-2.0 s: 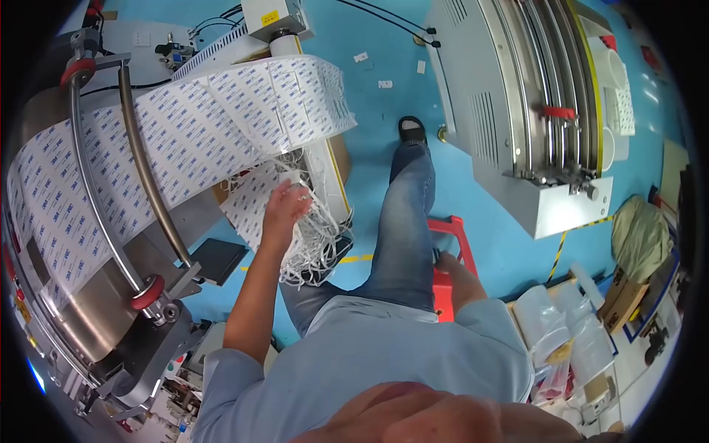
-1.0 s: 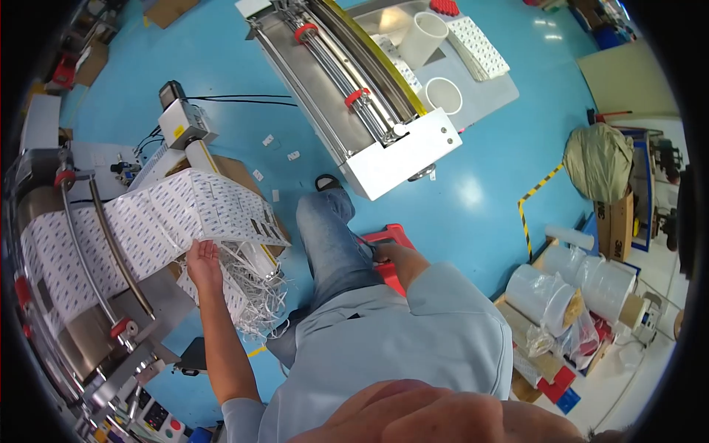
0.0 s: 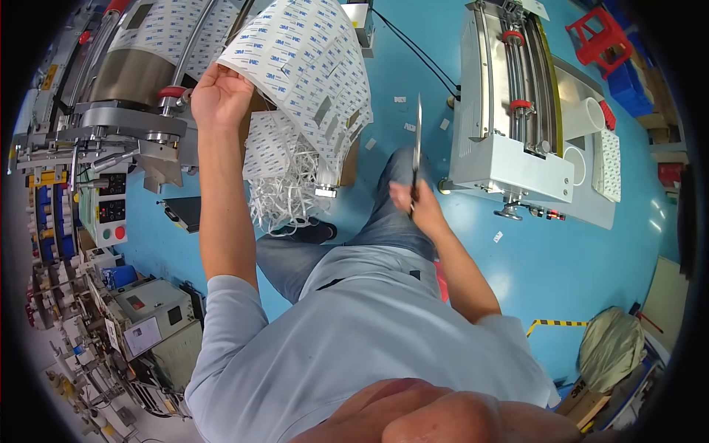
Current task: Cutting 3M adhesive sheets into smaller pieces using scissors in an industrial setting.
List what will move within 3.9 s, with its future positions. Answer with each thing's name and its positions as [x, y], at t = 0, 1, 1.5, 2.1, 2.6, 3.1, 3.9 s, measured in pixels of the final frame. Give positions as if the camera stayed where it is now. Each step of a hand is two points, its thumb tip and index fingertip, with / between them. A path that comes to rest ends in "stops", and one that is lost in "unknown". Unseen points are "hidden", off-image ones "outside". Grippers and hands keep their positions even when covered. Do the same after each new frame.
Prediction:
large black-handled scissors: [417, 161] [453, 79] [526, 64] [534, 55] [518, 27] [564, 45] [412, 217]
3M adhesive sheet with rectangular cutouts: [305, 72] [315, 105] [352, 98] [364, 90] [332, 106] [341, 100] [326, 79]
left hand: [214, 65]/[224, 52] [214, 80]/[230, 65] [263, 138]/[268, 141] [265, 170]/[260, 171] [373, 235]/[378, 217] [377, 147]/[393, 124] [377, 98]/[361, 75]
right hand: [398, 194]/[403, 189] [411, 123]/[433, 116] [493, 104]/[501, 103] [508, 81]/[514, 84] [494, 71]/[502, 81] [528, 79]/[515, 90] [389, 264]/[397, 248]

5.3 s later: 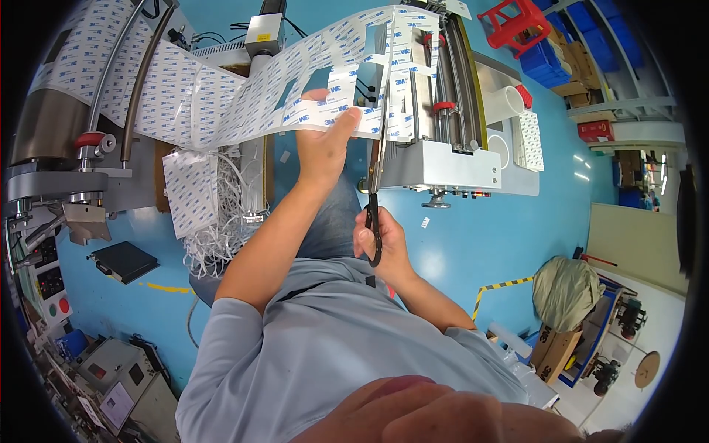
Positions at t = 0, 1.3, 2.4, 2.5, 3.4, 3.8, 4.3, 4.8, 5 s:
large black-handled scissors: [374, 186] [365, 166] [361, 153] [362, 149] [363, 142] [363, 143] [365, 141] [355, 141] [350, 142]
3M adhesive sheet with rectangular cutouts: [288, 89] hidden [287, 109] [289, 111] [288, 117] [285, 115] [283, 115] [285, 109] [290, 108]
right hand: [356, 231]/[358, 221] [348, 209]/[347, 203] [350, 191]/[344, 189] [351, 186]/[344, 186] [355, 177]/[348, 178] [356, 177]/[349, 177] [353, 177]/[352, 177] [342, 180]/[342, 181] [334, 185]/[337, 183]

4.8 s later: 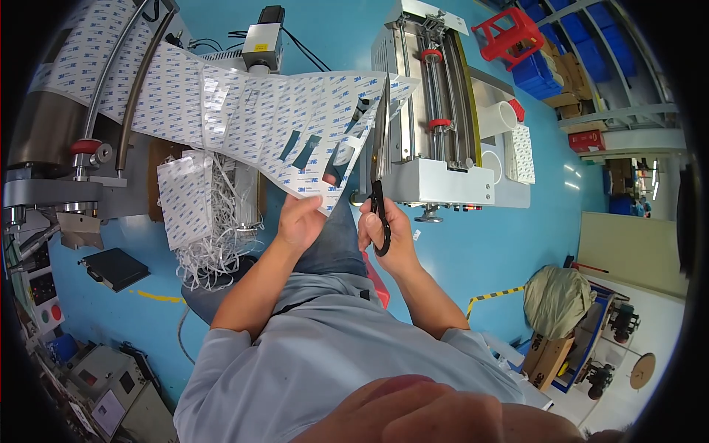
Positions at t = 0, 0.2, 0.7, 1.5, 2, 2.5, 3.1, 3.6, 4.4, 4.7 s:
large black-handled scissors: [378, 173] [373, 174] [372, 181] [370, 177] [337, 180] [301, 153] [282, 161] [301, 150] [309, 149] [309, 147]
3M adhesive sheet with rectangular cutouts: [294, 124] [298, 123] [305, 119] [229, 110] [229, 110] [229, 110] [218, 122] [217, 109] [228, 107] [226, 107]
narrow white liner strip: hidden [210, 155] [210, 155] [210, 155] [210, 155] [191, 136] [168, 139] [162, 136] [144, 140] [122, 163]
left hand: [315, 195]/[311, 164] [336, 211]/[333, 169] [359, 154]/[357, 148] [163, 241]/[168, 236] [228, 148]/[201, 146] [200, 151]/[205, 154] [171, 165]/[177, 171] [159, 161]/[169, 171] [135, 202]/[143, 212] [116, 223]/[128, 229]
right hand: [365, 214]/[362, 213] [358, 219]/[358, 216] [355, 222]/[356, 218] [365, 203]/[359, 202] [329, 212]/[331, 212] [287, 172]/[291, 177] [265, 164]/[268, 173] [282, 146]/[282, 147] [291, 144]/[293, 145] [292, 143]/[293, 143]

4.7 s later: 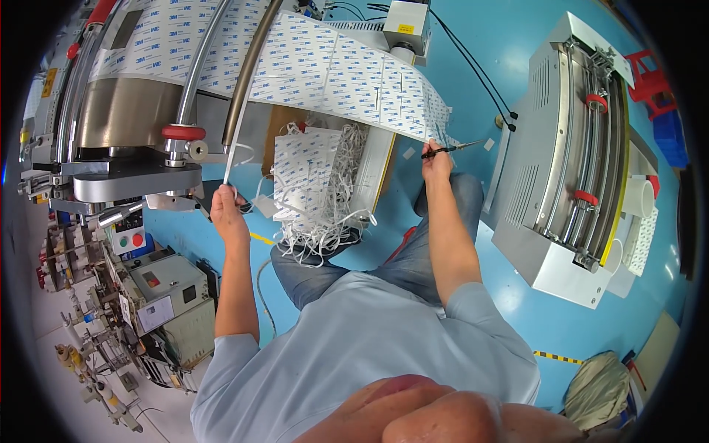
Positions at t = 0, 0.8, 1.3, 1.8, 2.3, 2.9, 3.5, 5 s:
large black-handled scissors: [449, 150] [458, 157] [406, 184] [382, 198] [381, 177] [377, 169] [377, 158] [382, 127]
3M adhesive sheet with rectangular cutouts: [366, 86] [398, 97] [379, 91] [385, 96] [386, 99] [390, 100] [392, 101] [392, 93]
narrow white liner strip: [235, 138] [322, 109] stops
left hand: [224, 187]/[236, 194] [360, 116]/[359, 114] [365, 116]/[366, 113] [367, 117]/[368, 118] [367, 120]/[367, 120] [367, 120]/[367, 122] stops
right hand: [431, 140]/[433, 140] [439, 148]/[444, 151] [408, 203]/[391, 207] [389, 220]/[371, 229] [384, 195]/[368, 204] [377, 188]/[363, 197] [376, 176]/[362, 187] [384, 143]/[367, 154]

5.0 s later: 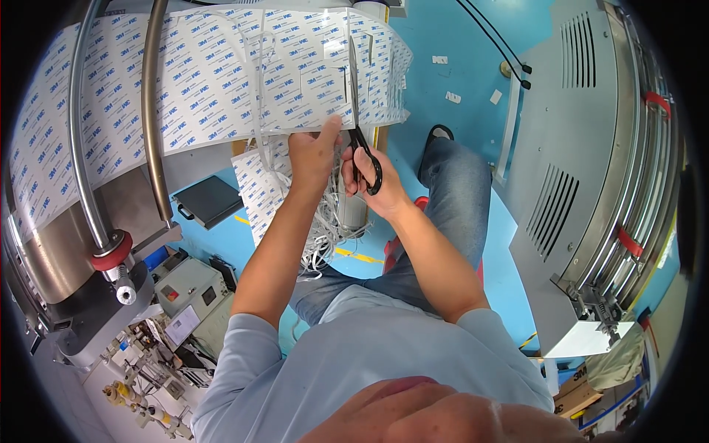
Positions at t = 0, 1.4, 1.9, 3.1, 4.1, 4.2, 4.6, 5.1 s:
large black-handled scissors: [357, 122] [357, 88] [357, 83] [447, 86] [516, 218] [530, 245] hidden hidden
3M adhesive sheet with rectangular cutouts: [360, 72] [361, 67] [371, 67] [407, 173] [231, 360] [219, 373] [240, 407] [490, 347]
left hand: [336, 119]/[336, 120] [335, 120]/[337, 119] [355, 147]/[356, 134] [394, 147]/[392, 145] [159, 437]/[144, 428] [157, 428]/[141, 419] [159, 336]/[141, 306] [334, 297]/[317, 236]
right hand: [361, 148]/[344, 160] [360, 106]/[349, 125] [361, 104]/[349, 124] [454, 111]/[425, 112] [452, 247]/[473, 216] [460, 267]/[486, 234] [558, 423]/[601, 400] unknown

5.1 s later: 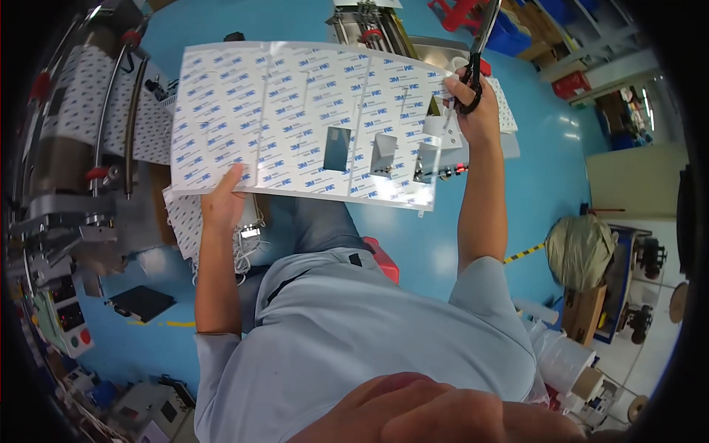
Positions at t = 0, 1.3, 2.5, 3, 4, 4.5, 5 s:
large black-handled scissors: [477, 53] [454, 183] [365, 202] [362, 221] [335, 220] [339, 211] [342, 199]
3M adhesive sheet with rectangular cutouts: [316, 124] [311, 83] [285, 96] [294, 107] [287, 131] [278, 127] [276, 122]
left hand: [238, 167]/[226, 142] [212, 166]/[219, 133] [220, 156]/[214, 124] [226, 154]/[224, 123] [248, 167]/[248, 146] [267, 168]/[269, 156] [271, 165]/[276, 153]
right hand: [452, 79]/[458, 73] [448, 240]/[427, 201] [363, 259]/[355, 230] [352, 270]/[350, 248] [331, 254]/[327, 253] [336, 245]/[333, 242] [340, 235]/[338, 232]

